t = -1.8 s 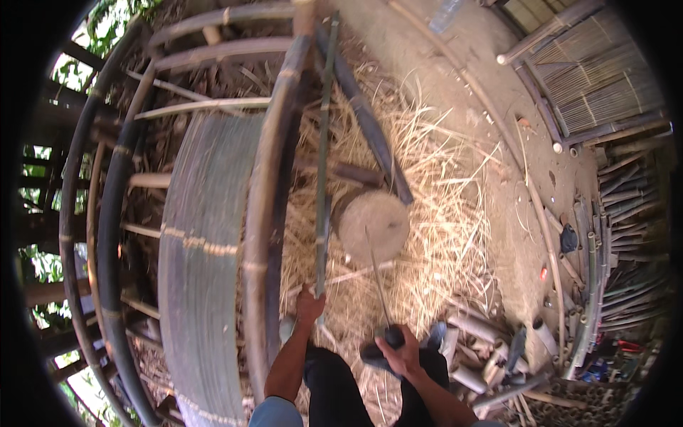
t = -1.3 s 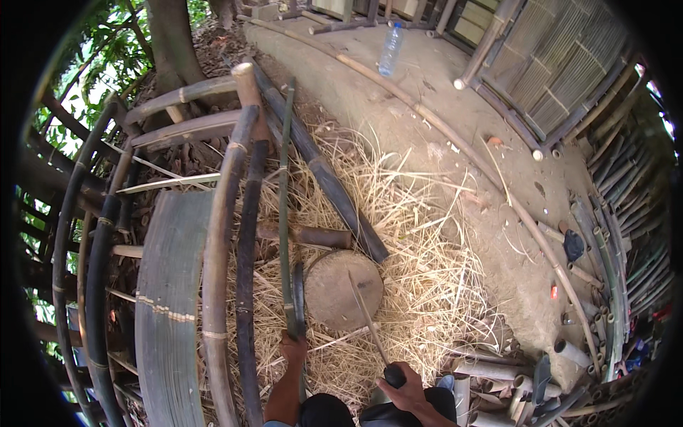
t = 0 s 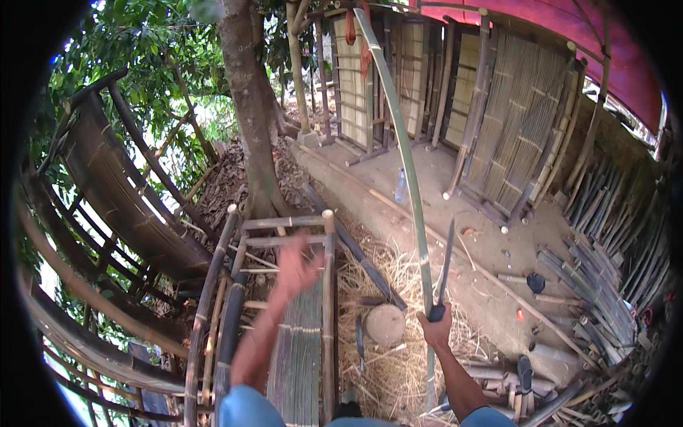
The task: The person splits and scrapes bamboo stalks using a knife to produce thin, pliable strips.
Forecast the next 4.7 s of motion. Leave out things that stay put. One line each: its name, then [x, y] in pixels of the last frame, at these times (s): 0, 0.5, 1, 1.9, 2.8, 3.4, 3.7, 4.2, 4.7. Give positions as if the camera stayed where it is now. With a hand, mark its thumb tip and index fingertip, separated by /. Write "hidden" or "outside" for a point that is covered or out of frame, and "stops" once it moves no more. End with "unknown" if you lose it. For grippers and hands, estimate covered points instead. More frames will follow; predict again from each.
long knife with black handle: [445, 272] [473, 347] [463, 346] [533, 295] [538, 328] [555, 311] [549, 316] [487, 329] [487, 287]
long green bamboo strip: [419, 230] [419, 302] [462, 328] [492, 316] [499, 329] [540, 330] [531, 332] [473, 312] [480, 293]
left hand: [326, 257]/[306, 236] [272, 2]/[293, 28] unknown
right hand: [417, 313]/[437, 306] [451, 384]/[470, 375] [456, 382]/[466, 377] [513, 379]/[527, 341] [519, 394]/[542, 354] [542, 367]/[552, 351] [536, 369]/[545, 354] [489, 358]/[492, 344] [512, 313]/[514, 305]

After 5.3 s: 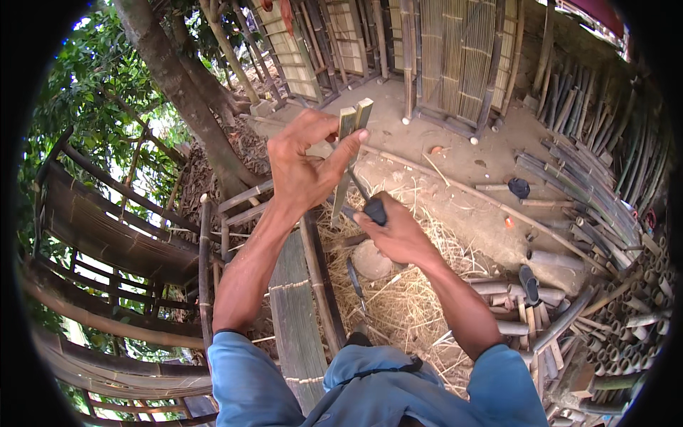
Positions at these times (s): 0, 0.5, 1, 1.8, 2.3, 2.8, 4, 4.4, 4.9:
long knife with black handle: [359, 186] [369, 163] [380, 147] [338, 161] [348, 160] [381, 234] [390, 250] [389, 243] [399, 277]
long green bamboo strip: [346, 165] [340, 140] [362, 150] [322, 158] [335, 162] [347, 165] [369, 194] [372, 191] [371, 188]
left hand: [360, 134]/[356, 120] outside outside [267, 18]/[266, 25] unknown
right hand: [360, 218]/[373, 219] [380, 210]/[392, 195] [409, 201]/[420, 187] [350, 182]/[365, 180] [360, 183]/[374, 178] [384, 242]/[398, 242] [390, 269]/[393, 272] [388, 258]/[396, 253] [397, 294]/[402, 294]

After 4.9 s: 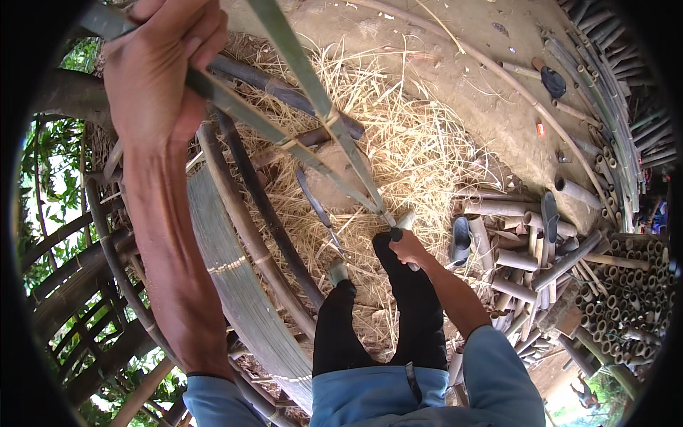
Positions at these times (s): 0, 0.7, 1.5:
long knife with black handle: [384, 211] [385, 219] [395, 232]
long green bamboo strip: [326, 139] [300, 169] [300, 165]
left hand: outside outside [155, 7]/[189, 18]
right hand: [385, 246]/[391, 237] [390, 246]/[395, 244] [405, 257]/[411, 251]

